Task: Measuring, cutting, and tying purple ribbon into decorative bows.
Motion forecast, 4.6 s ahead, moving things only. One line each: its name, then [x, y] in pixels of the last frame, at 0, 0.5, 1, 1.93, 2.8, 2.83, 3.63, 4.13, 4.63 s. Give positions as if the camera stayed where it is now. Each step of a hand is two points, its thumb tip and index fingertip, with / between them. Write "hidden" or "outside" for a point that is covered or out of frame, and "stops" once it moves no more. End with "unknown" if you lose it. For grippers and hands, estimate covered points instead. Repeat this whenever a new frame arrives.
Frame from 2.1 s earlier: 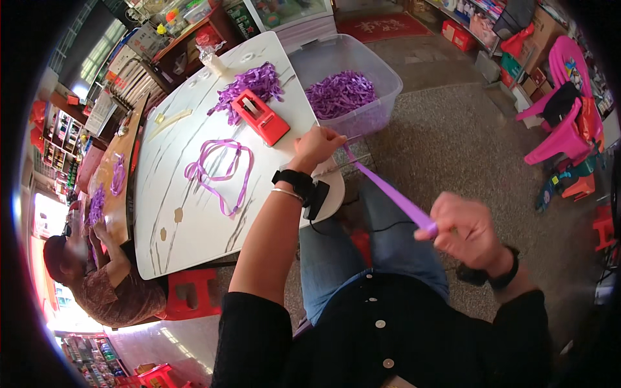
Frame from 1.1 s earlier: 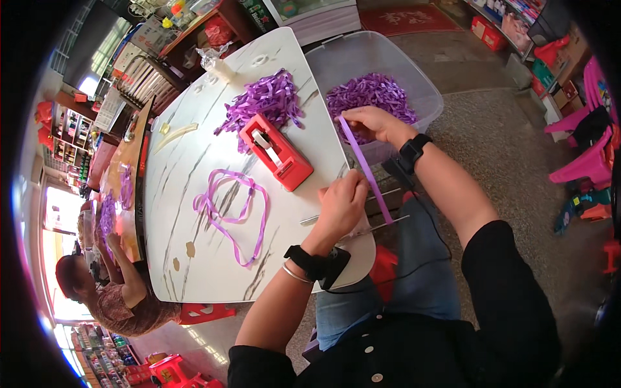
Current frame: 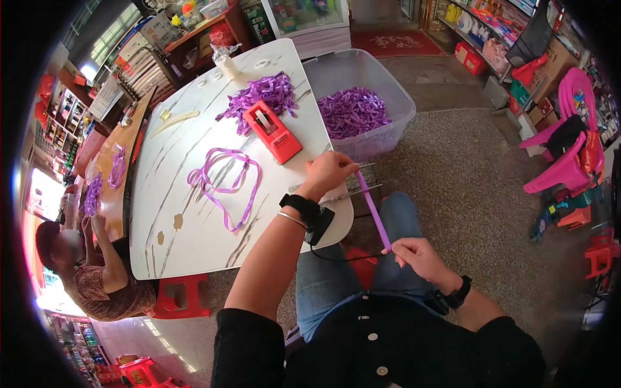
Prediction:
purple satin ribbon: [374, 210] [371, 177] [375, 211] [359, 167] [362, 185] [362, 185] [360, 184] [361, 181] [363, 179]
left hand: [357, 169]/[351, 169] [358, 172]/[353, 172] [357, 172]/[350, 173] [343, 158]/[342, 159] [352, 168]/[349, 168] [352, 169]/[348, 169] [354, 166]/[347, 169] [354, 197]/[366, 205] [353, 195]/[365, 200]
right hand: [395, 248]/[385, 253] [384, 153]/[372, 163] [394, 253]/[392, 257] [355, 135]/[344, 139] [361, 172]/[358, 177] [362, 179]/[359, 185] [365, 196]/[363, 196] [366, 197]/[362, 199] [375, 194]/[375, 202]

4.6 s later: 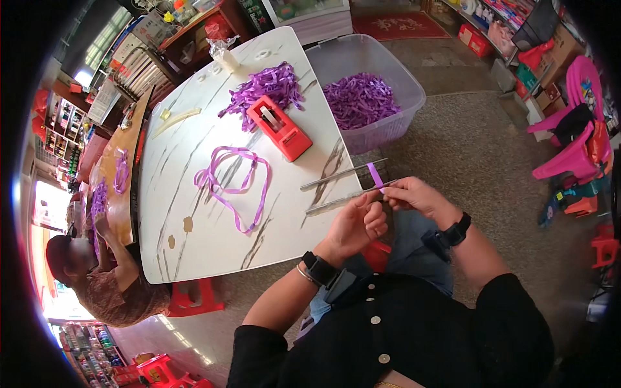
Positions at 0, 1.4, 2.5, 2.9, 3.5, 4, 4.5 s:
small piece of clear tape: hidden [296, 150] [327, 138] [368, 176] [374, 177] hidden hidden
left hand: [366, 194]/[378, 198] [374, 210]/[373, 205] [373, 212]/[375, 202] [372, 211]/[381, 196] [371, 212]/[382, 194] stops
right hand: [388, 189]/[387, 197] [297, 150]/[303, 150] [338, 144]/[342, 145] [373, 177]/[384, 176] [377, 178]/[389, 166] [389, 175]/[387, 181] [369, 177]/[360, 183]

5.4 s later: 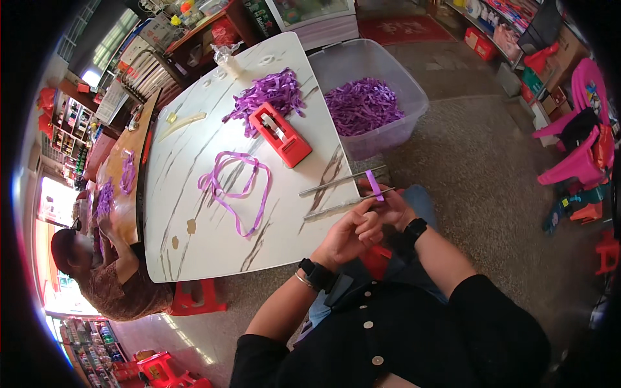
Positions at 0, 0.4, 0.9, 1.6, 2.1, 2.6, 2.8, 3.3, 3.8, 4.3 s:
right hand: [370, 184]/[359, 184] [368, 185]/[361, 187] [380, 176]/[380, 182] [386, 170]/[382, 180] [382, 176]/[382, 178] [389, 174]/[385, 178] [385, 178]/[378, 183] [364, 192]/[357, 194] [375, 181]/[369, 192] [374, 183]/[388, 182]

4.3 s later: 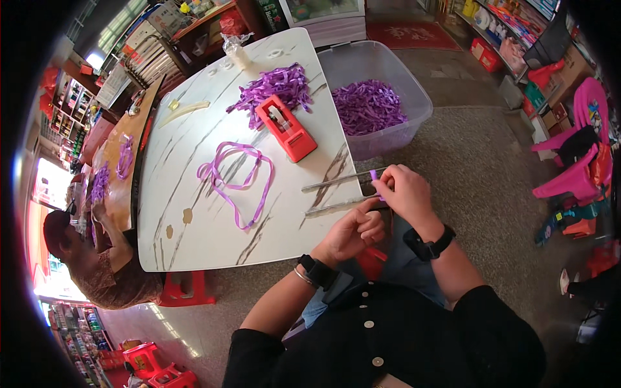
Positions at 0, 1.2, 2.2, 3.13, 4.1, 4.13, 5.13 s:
purple satin ribbon: [377, 185] [378, 185] [447, 146] hidden hidden hidden hidden
purple satin ribbon: [233, 167] [233, 167] [233, 167] [228, 168] [225, 174] [227, 174] [413, 130]
left hand: [370, 217]/[385, 199] [368, 211]/[375, 205] [350, 255]/[384, 237] [183, 361]/outside [255, 205]/[264, 201] [255, 204]/[261, 198] [291, 232]/[277, 209]
right hand: [376, 183]/[389, 183] [376, 173]/[367, 184] [441, 142]/[437, 145] [263, 167]/[257, 162] [250, 167]/[250, 164] [256, 174]/[257, 170] [543, 59]/[426, 15]

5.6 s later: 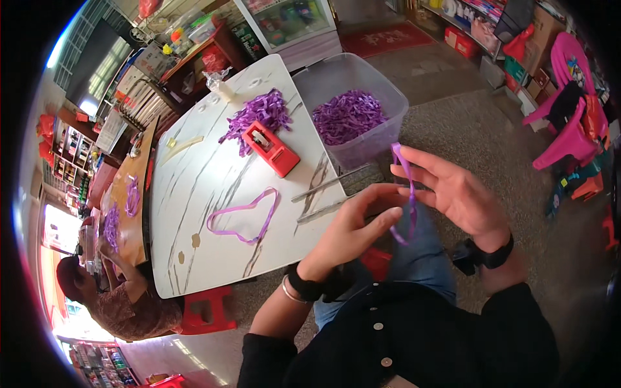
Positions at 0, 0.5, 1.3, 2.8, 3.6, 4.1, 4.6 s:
purple satin ribbon: [407, 192] [404, 184] [378, 201] [369, 203] [374, 212] [369, 226] [386, 186]
left hand: [398, 212]/[404, 193] [392, 210]/[404, 210] [373, 208]/[384, 217] [296, 198]/[304, 219] [331, 223]/[330, 241] [364, 223]/[363, 238] [352, 180]/[351, 169]
right hand: [466, 173]/[407, 153] [425, 182]/[418, 145] [395, 202]/[398, 210] [421, 229]/[419, 225] [417, 216]/[415, 187] [383, 225]/[376, 227] [405, 173]/[401, 178]

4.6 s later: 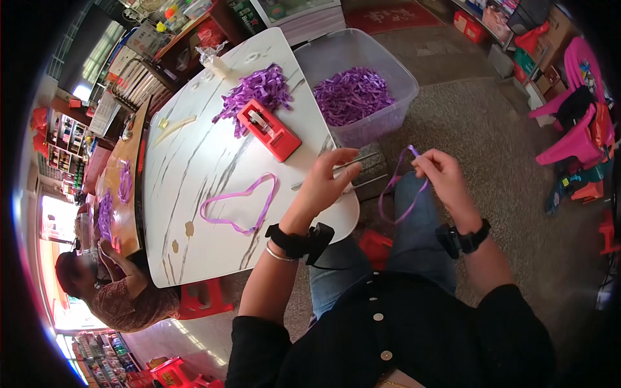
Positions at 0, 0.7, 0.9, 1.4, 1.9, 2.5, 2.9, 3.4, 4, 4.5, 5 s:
purple satin ribbon: [404, 184] [364, 166] [366, 168] [379, 206] [393, 227] [396, 229] [396, 229] [397, 229] [385, 136] [345, 139] [361, 183]
left hand: [361, 169]/[360, 156] [359, 155]/[351, 152] [365, 158]/[353, 155] [361, 157]/[356, 155] [359, 153]/[352, 149] [362, 153]/[353, 152] [360, 154]/[353, 152] [360, 153]/[352, 152] [359, 158]/[356, 159] [343, 152]/[343, 157] [358, 163]/[355, 163]
right hand: [418, 164]/[413, 169] [373, 172]/[368, 174] [372, 171]/[368, 175] [399, 243]/[395, 245] [419, 296]/[418, 293] [421, 292]/[419, 295] [419, 296]/[420, 297] [423, 297]/[425, 297] [407, 106]/[381, 106] [323, 93]/[317, 100] [367, 177]/[367, 185]

